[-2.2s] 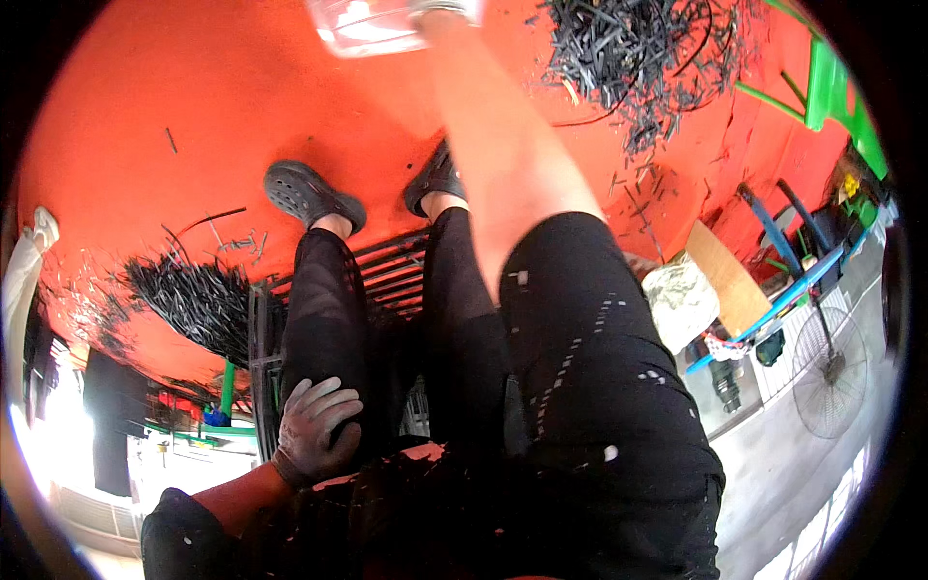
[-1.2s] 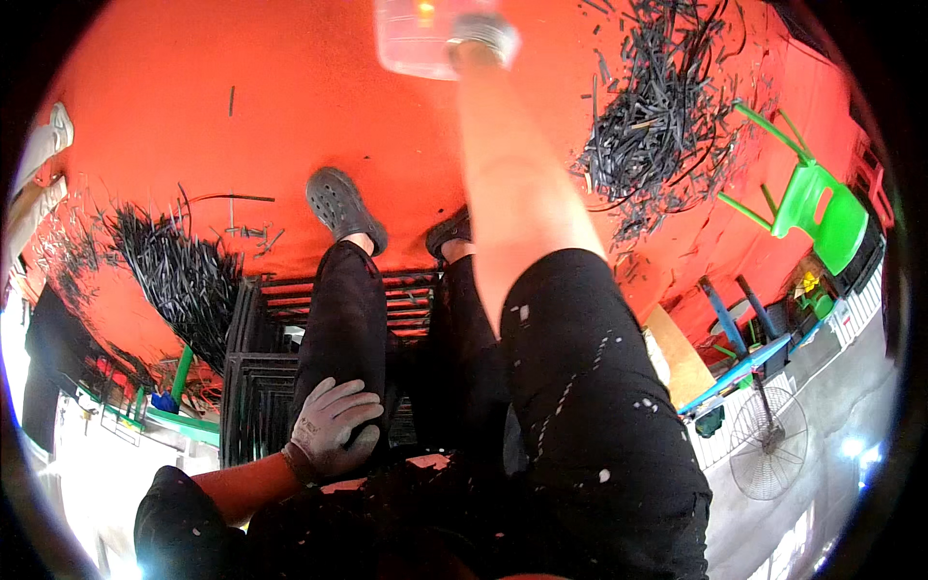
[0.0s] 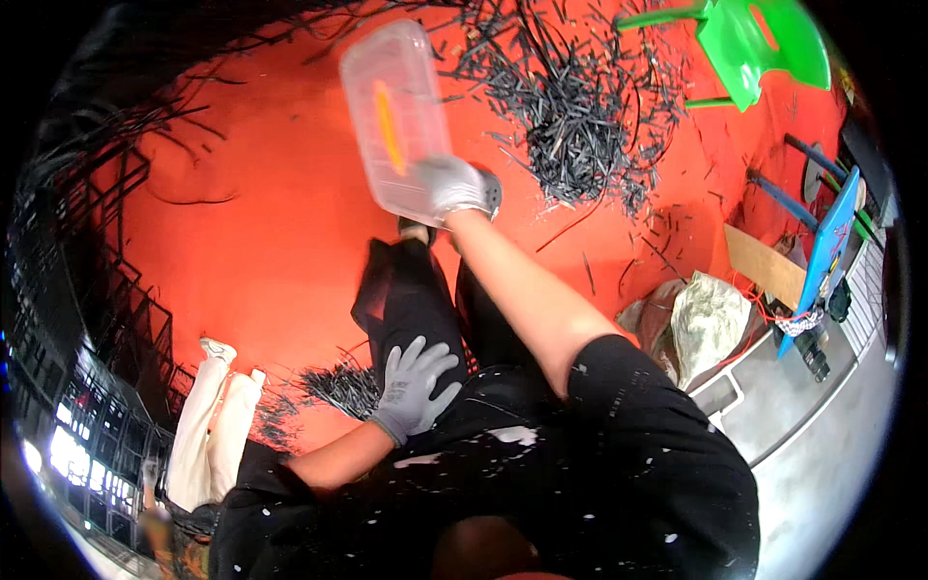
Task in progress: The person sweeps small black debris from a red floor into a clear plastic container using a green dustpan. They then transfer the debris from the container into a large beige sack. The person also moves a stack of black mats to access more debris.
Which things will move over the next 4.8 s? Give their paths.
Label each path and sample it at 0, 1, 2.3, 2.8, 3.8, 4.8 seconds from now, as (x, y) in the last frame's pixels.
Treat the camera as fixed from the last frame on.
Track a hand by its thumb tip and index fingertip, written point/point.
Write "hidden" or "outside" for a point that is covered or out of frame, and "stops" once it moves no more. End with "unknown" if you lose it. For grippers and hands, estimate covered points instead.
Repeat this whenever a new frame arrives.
clear plastic lid with yellow handle: (394, 123) (562, 115) (569, 153) (502, 112) (600, 180) outside
left hand: (451, 387)/(450, 362) (408, 367)/(412, 351) (410, 362)/(419, 344) (412, 362)/(420, 347) (411, 346)/(420, 333) (527, 186)/(513, 160)
right hand: (415, 173)/(422, 170) (565, 138)/(566, 146) (585, 169)/(590, 173) (508, 143)/(509, 150) (604, 217)/(611, 223) (596, 17)/(591, 24)

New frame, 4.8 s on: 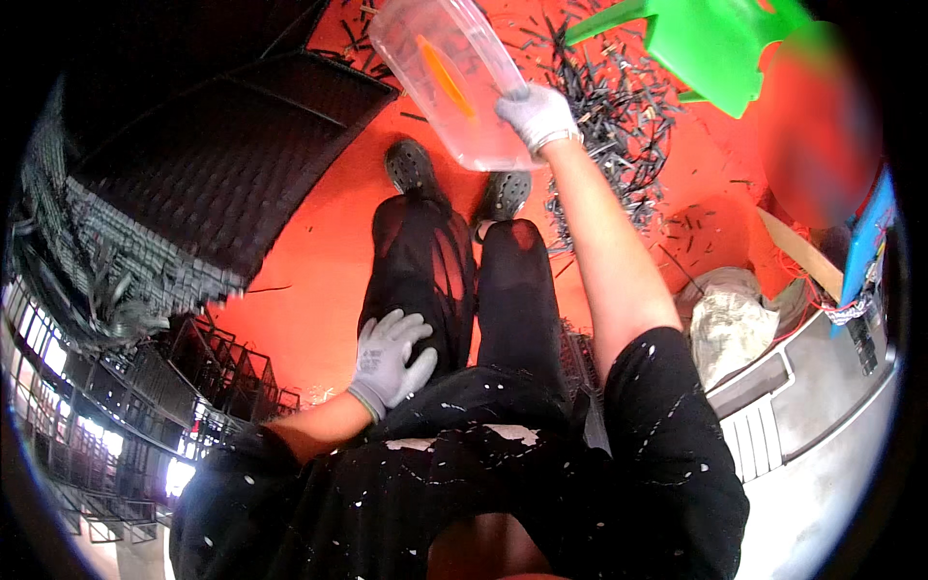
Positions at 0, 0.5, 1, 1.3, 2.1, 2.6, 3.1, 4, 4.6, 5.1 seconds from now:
clear plastic lid with yellow handle: (450, 80) (444, 66) (419, 79) (526, 97) (577, 182) (555, 191) (565, 205) (605, 245) (602, 270) (666, 280)
black woven rattan panel: (203, 138) (203, 138) (203, 138) (203, 138) (203, 138) (203, 138) (203, 138) (243, 61) (340, 67) (439, 148)
long black rattan strip: hidden hidden hidden hidden (374, 19) (430, 84) (672, 242) hidden hidden hidden
left hand: (429, 357)/(423, 333) (398, 353)/(400, 329) (402, 354)/(402, 332) (406, 357)/(409, 334) (377, 36)/(354, 25) (418, 89)/(411, 84) (614, 264)/(611, 252) unknown
right hand: (498, 109)/(504, 106) (482, 65)/(494, 69) (450, 105)/(461, 101) (550, 110)/(555, 114) (574, 235)/(577, 242) (555, 235)/(558, 242) (567, 245)/(571, 248) (609, 293)/(612, 286) (604, 316)/(606, 311) (664, 334)/(665, 332)

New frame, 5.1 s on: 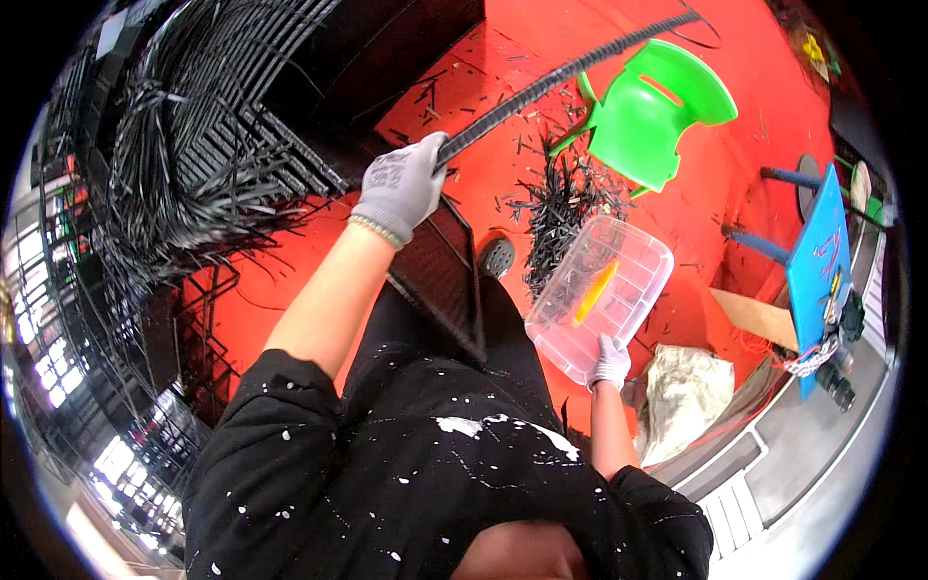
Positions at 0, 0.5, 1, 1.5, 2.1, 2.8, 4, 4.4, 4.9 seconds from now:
clear plastic lid with yellow handle: (599, 296) (593, 302) (598, 241) (472, 159) (478, 174) (467, 151) (474, 141) (452, 170) (527, 205)
black woven rattan panel: (457, 203) (446, 244) (367, 323) (362, 313) (369, 325) (381, 327) (377, 322) (362, 325) (359, 325)
left hand: (443, 165)/(441, 143) (329, 357)/(333, 328) (285, 398)/(285, 381) (310, 352)/(307, 334) (320, 355)/(310, 337) (325, 359)/(311, 336) (320, 355)/(311, 339) stops
right hand: (602, 336)/(604, 338) (601, 341)/(606, 341) (612, 278)/(622, 272) (503, 165)/(516, 165) (499, 173)/(510, 173) (483, 147)/(497, 148) (487, 152)/(499, 157) (470, 175)/(475, 179) (522, 234)/(528, 237)

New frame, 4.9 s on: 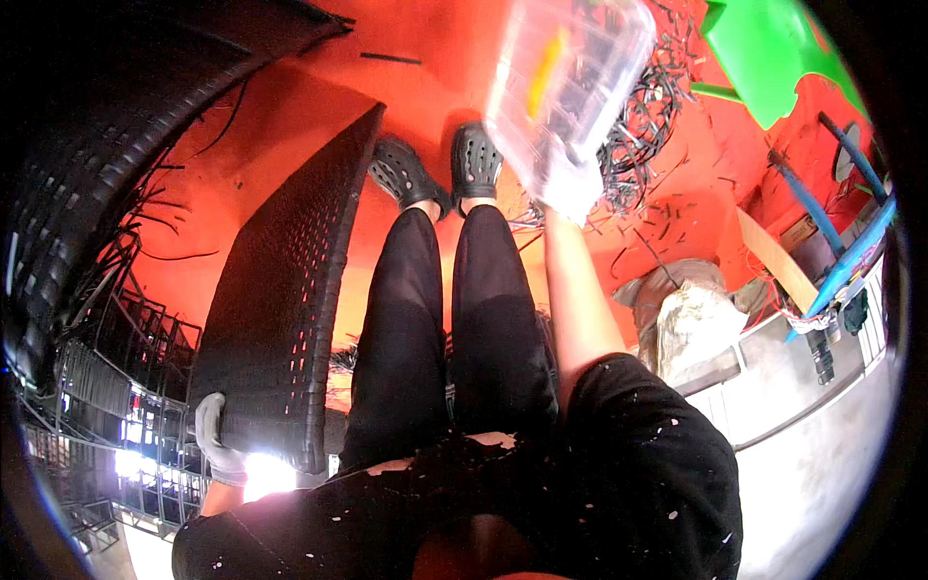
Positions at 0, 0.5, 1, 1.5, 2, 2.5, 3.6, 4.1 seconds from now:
clear plastic lid with yellow handle: (563, 84) (645, 150) (700, 323) (726, 387) (752, 351) (724, 356) (781, 407) (752, 404)
black woven rattan panel: (283, 304) (280, 308) (251, 358) outside hidden hidden hidden hidden
left hand: (242, 423)/(218, 398) (236, 418)/(218, 387) (248, 420)/(235, 386) outside unknown
right hand: (551, 136)/(558, 139) (645, 180)/(646, 190) (691, 374)/(697, 373) (713, 427)/(717, 414) (725, 406)/(725, 400) (707, 407)/(709, 403) (752, 461)/(743, 456) (723, 448)/(712, 438)

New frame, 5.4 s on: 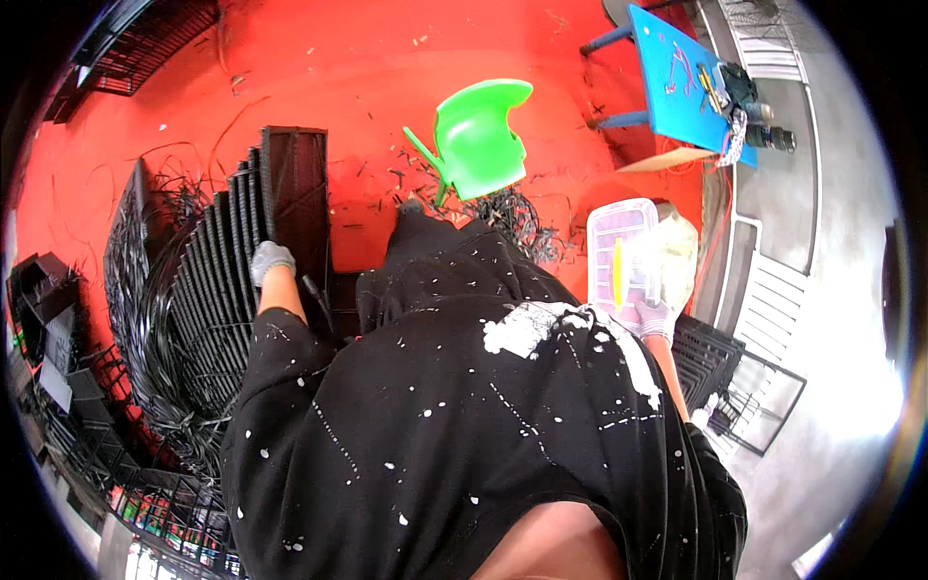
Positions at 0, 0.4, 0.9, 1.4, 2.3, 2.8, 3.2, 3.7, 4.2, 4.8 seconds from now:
clear plastic lid with yellow handle: (622, 264) (610, 298) (558, 322) (572, 316) (563, 271) (558, 283) (535, 284) (488, 298) (490, 300) (452, 208)
black woven rattan panel: (297, 210) (304, 193) (333, 184) (336, 202) (310, 256) (300, 233) (294, 223) stops
green plastic chair: (480, 141) (480, 141) (480, 141) (480, 141) (480, 141) (480, 141) (480, 141) (454, 151) (500, 127) (389, 84)
left hand: (278, 248)/(271, 255) (278, 243)/(271, 245) (291, 306)/(286, 295) (307, 318)/(315, 293) (328, 352)/(319, 343) (331, 333)/(325, 332) (359, 177)/(355, 168) (455, 84)/(452, 86) (474, 104)/(485, 93) (343, 58)/(331, 52)
right hand: (638, 302)/(643, 304) (624, 333)/(623, 335) (568, 345)/(569, 344) (583, 362)/(584, 362) (594, 312)/(605, 309) (582, 322)/(592, 321) (540, 315)/(543, 320) (495, 328)/(497, 332) (495, 326)/(495, 330) (464, 233)/(465, 236)

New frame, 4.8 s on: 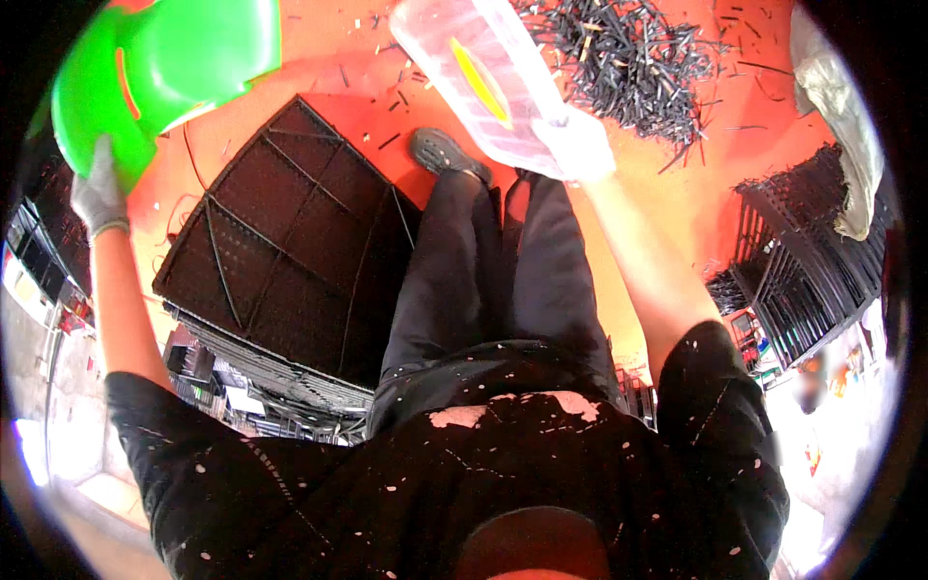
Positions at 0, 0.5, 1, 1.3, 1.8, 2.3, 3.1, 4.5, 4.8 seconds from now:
clear plastic lid with yellow handle: (481, 83) (373, 116) (440, 71) (602, 41) (369, 108) (488, 62) (569, 66) (394, 64) (473, 39)
green plastic chair: (167, 65) (177, 84) (179, 77) (180, 73) (182, 79) (203, 64) (218, 52) (226, 42) (226, 46)
left hand: (97, 145)/(94, 144) (81, 173)/(89, 171) unknown
right hand: (529, 124)/(538, 118) (386, 148)/(395, 147) (473, 80)/(485, 78) (608, 78)/(617, 78) (399, 141)/(408, 141) (503, 85)/(511, 83) (587, 81)/(594, 78) (433, 81)/(439, 73) (509, 30)/(512, 34)

